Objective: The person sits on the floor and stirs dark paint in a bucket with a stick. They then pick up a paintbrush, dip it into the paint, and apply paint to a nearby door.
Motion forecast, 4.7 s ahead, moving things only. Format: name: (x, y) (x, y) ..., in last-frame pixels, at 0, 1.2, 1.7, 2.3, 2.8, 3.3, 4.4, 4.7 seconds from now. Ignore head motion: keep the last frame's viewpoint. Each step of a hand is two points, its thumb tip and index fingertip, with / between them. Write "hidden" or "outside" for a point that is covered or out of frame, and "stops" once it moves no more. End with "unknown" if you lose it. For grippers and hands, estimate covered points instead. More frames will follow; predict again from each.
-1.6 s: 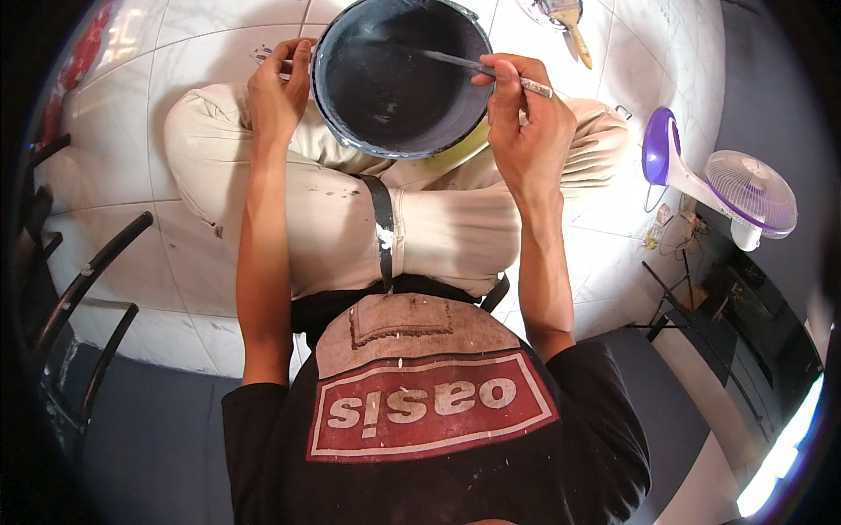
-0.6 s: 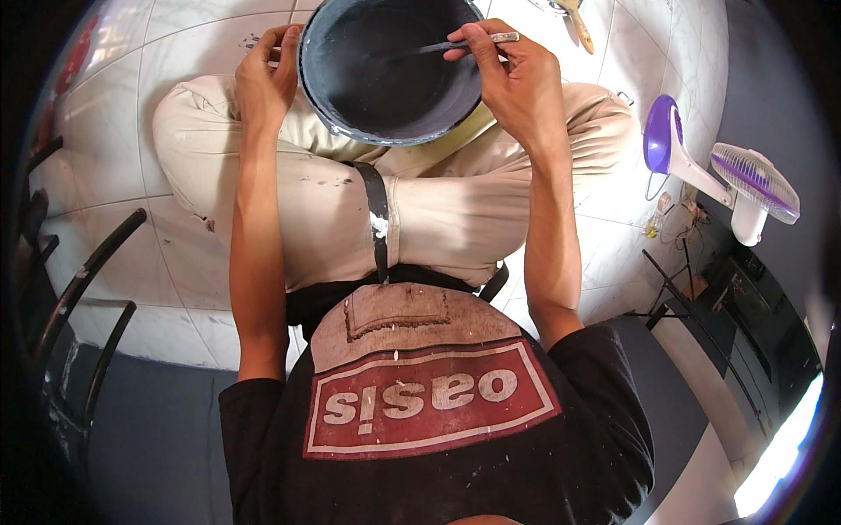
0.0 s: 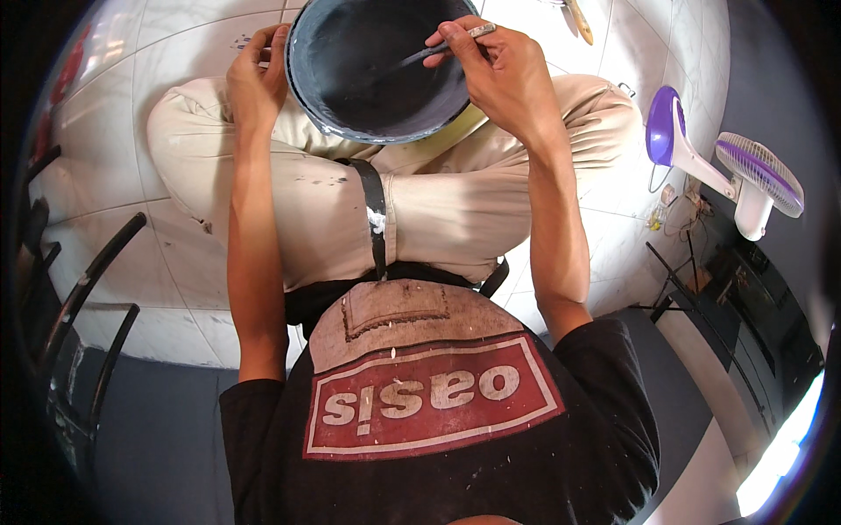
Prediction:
thin stirring stick: (435, 50) (417, 55) (474, 27) (422, 54) (470, 24) (430, 50) (454, 64) (471, 65)
right hand: (444, 26)/(432, 41) (445, 27)/(425, 48) (510, 13)/(480, 26) (423, 34)/(422, 50) outside/(479, 20) (447, 27)/(434, 42) (462, 92)/(465, 75) (492, 100)/(490, 85)

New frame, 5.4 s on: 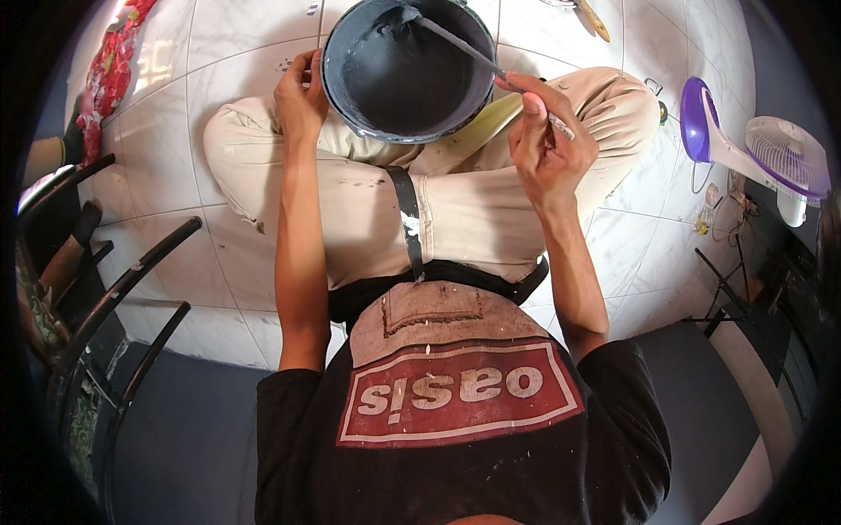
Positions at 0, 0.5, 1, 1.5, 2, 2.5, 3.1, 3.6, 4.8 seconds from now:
thin stirring stick: (489, 67) (492, 65) (495, 66) (507, 69) (413, 84) (470, 40) (460, 49) (458, 48) (449, 45)
paint bucket: (407, 66) (408, 67) (409, 67) (410, 70) (412, 73) (413, 72) (422, 76) (402, 72) (405, 72)
left hand: (319, 55)/(322, 52) (319, 55)/(321, 52) (318, 56)/(321, 53) (319, 56)/(322, 54) (320, 56)/(322, 52) (307, 55)/(326, 53) (341, 65)/(341, 62) (315, 59)/(318, 56) (319, 55)/(321, 50)
right hand: (519, 95)/(512, 84) (525, 88)/(514, 78) (528, 88)/(517, 78) (530, 75)/(522, 73) (415, 92)/(420, 85) (499, 44)/(493, 44) (476, 50)/(470, 46) (475, 46)/(471, 43) (467, 27)/(457, 41)

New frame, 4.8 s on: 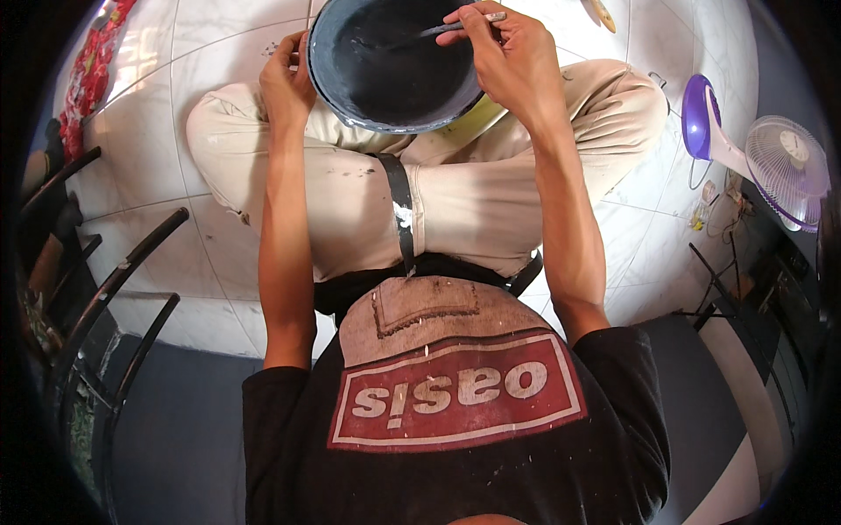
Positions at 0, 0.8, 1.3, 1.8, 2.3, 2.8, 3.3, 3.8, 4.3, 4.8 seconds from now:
thin stirring stick: (447, 28) (441, 31) (440, 31) (436, 30) (457, 38) (447, 34) (474, 39) (453, 53) (458, 39) (454, 26)
right hand: (468, 10)/(455, 24) (465, 6)/(447, 27) (470, 5)/(448, 23) (475, 1)/(454, 16) (475, 32)/(474, 38) (458, 43)/(460, 33) (483, 53)/(491, 42) (454, 66)/(454, 55) (466, 36)/(466, 33) (501, 23)/(473, 26)

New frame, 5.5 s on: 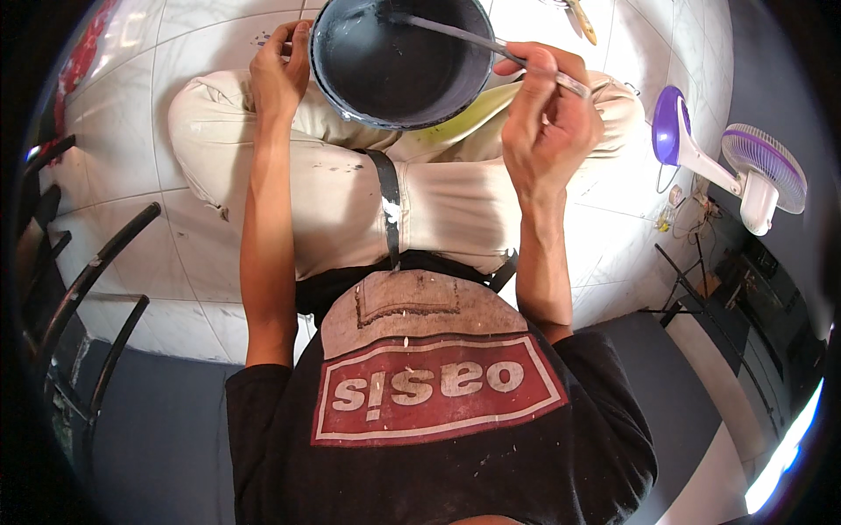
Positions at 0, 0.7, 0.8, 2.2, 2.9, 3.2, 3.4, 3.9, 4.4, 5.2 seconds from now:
thin stirring stick: (489, 46) (446, 64) (449, 77) (459, 60) (437, 62) (432, 53) (431, 54) (435, 72) (444, 75) (445, 59)
right hand: (521, 55)/(508, 50) (449, 61)/(457, 70) (459, 62)/(463, 72) (461, 47)/(463, 61) (447, 44)/(441, 54) (440, 49)/(439, 59) (437, 50)/(435, 60) (444, 54)/(438, 60) (442, 68)/(443, 71) (457, 47)/(453, 51)

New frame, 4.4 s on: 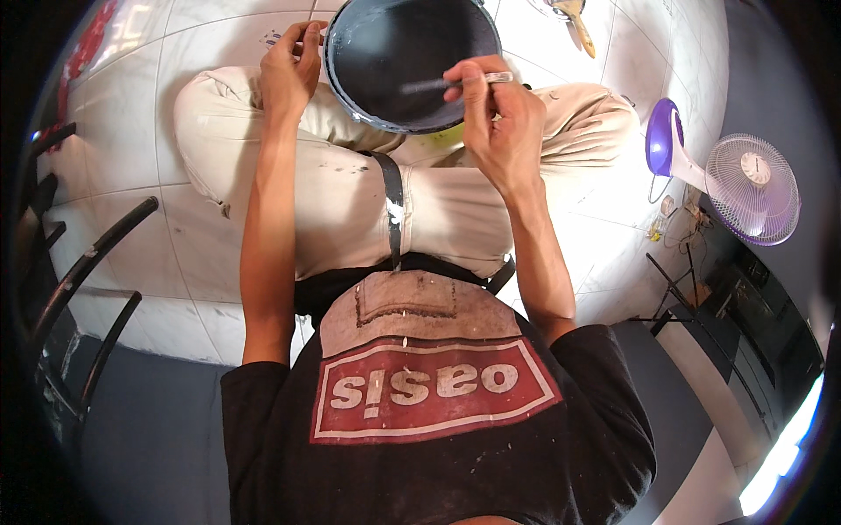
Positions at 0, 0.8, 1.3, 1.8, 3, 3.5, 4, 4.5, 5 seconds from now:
thin stirring stick: (453, 83) (456, 67) (542, 70) (536, 61) (476, 86) (468, 73) (588, 45) (551, 8) (559, 5)
wide wooden-handled paintbrush: (573, 13) (573, 13) (573, 13) (573, 13) outside outside outside outside outside
left hand: (316, 25)/(321, 23) (318, 24)/(322, 23) (317, 27)/(323, 26) (317, 28)/(324, 24) (568, 40)/(584, 46) outside unknown
right hand: (451, 76)/(452, 78) (468, 56)/(463, 60) (648, 93)/(609, 85) (592, 59)/(571, 62) (543, 119)/(552, 113) (550, 113)/(555, 109) (641, 95)/(633, 93) (584, 45)/(586, 41) outside

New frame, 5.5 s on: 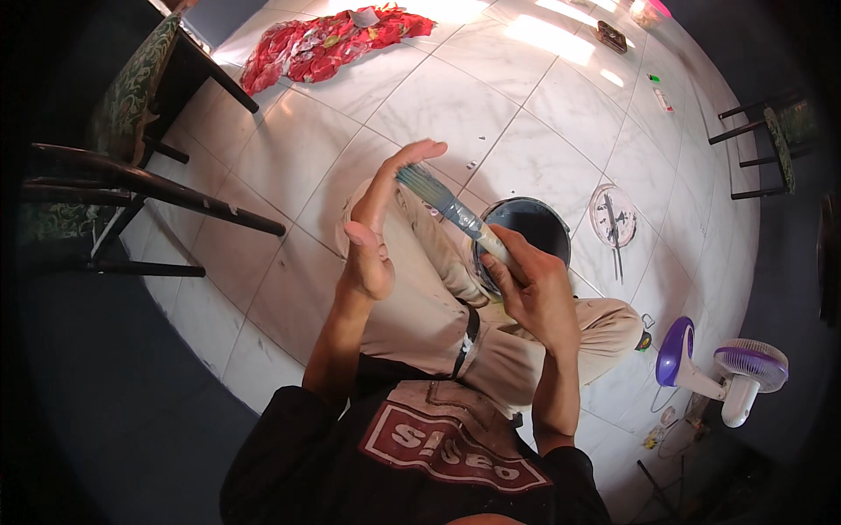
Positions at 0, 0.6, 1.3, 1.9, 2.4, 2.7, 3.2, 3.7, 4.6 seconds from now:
wide wooden-handled paintbrush: (463, 218) (470, 153) (524, 143) (487, 130) (447, 139) (365, 132) (372, 118) (386, 96) (404, 113)
red patterned cloth: (328, 43) (328, 43) (328, 43) (332, 60) (337, 80) (362, 118) (369, 126) stops
left hand: (341, 231)/(417, 143) (272, 230)/(339, 159) (312, 139)/(341, 126) (325, 80)/(315, 63) (328, 103)/(326, 111) (321, 131)/(343, 122) (338, 137)/(359, 134) (334, 133)/(342, 123) (341, 124)/(336, 107)
right hand: (490, 258)/(494, 230) (485, 201)/(483, 198) (544, 193)/(545, 181) (510, 169)/(513, 160) (474, 179)/(478, 171) (404, 155)/(406, 147) (390, 143)/(398, 144) (404, 120)/(414, 117) (435, 145)/(426, 129)

